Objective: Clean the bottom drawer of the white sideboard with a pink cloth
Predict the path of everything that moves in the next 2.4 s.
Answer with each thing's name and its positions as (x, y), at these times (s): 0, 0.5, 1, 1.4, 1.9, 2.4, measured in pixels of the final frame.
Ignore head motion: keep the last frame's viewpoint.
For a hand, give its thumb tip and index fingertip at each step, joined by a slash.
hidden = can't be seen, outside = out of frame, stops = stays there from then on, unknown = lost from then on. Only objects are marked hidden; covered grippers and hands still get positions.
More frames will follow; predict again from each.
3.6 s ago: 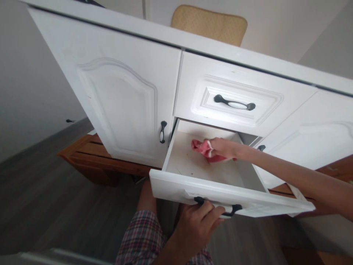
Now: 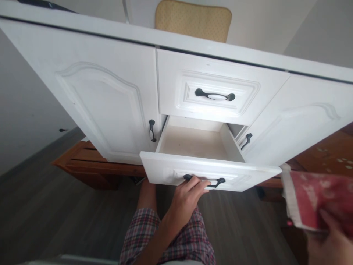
pink cloth: hidden hidden hidden (242, 138) (195, 125) (178, 147)
white drawer with black handle: (205, 174) (204, 147) (203, 136) stops
left hand: (208, 190)/(214, 185) (202, 155)/(207, 153) (202, 141)/(205, 141) (200, 147)/(206, 141) (165, 196)/(170, 198) (165, 198)/(170, 199)

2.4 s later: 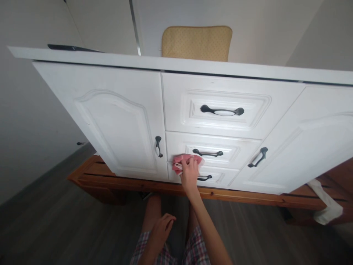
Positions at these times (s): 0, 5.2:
white drawer with black handle: (203, 176) (205, 230)
left hand: (172, 219)/(177, 221) (205, 247)/(209, 238)

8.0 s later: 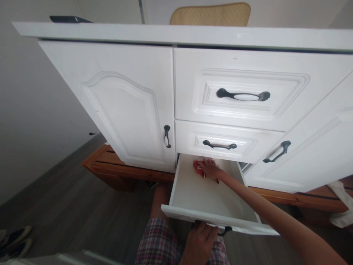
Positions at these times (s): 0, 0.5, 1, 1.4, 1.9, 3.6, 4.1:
pink cloth: (201, 168) (204, 200) (211, 179) (216, 165) (217, 167) (181, 197) (181, 197)
left hand: (212, 233)/(218, 228) (209, 232)/(217, 229) (214, 235)/(217, 229) (216, 243)/(219, 227) (215, 239)/(220, 228) stops
right hand: (206, 175)/(198, 164) (212, 201)/(199, 193) unknown

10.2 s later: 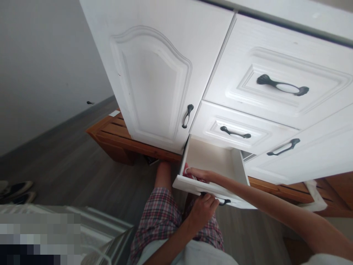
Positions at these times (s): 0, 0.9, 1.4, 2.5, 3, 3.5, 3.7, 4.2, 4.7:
pink cloth: (189, 172) (218, 183) (239, 191) (211, 164) (184, 148) (195, 148) (216, 156) (208, 163) (189, 154)
white drawer with black handle: (214, 194) (211, 194) (208, 195) (215, 168) (216, 155) stops
left hand: (215, 205)/(215, 205) (212, 205)/(214, 203) (210, 204)/(215, 201) (214, 174)/(217, 164) (207, 157)/(210, 148) (207, 173)/(210, 169) (188, 178)/(195, 173) (169, 175)/(161, 167) (168, 175)/(158, 166)

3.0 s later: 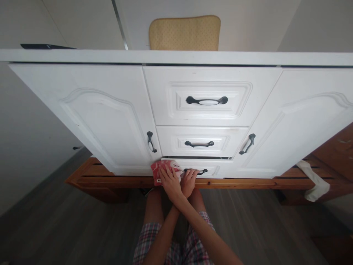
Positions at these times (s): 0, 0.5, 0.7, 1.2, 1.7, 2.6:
pink cloth: (163, 172) (175, 167) (198, 169) (196, 178) (172, 175) hidden
left hand: (186, 174)/(187, 164) (195, 190)/(198, 184) (178, 202)/(185, 193) (161, 203)/(151, 196) stops
right hand: (163, 180)/(158, 171) (179, 175)/(170, 169) (201, 177)/(192, 167) (191, 186)/(193, 173) (170, 183)/(165, 171) unknown

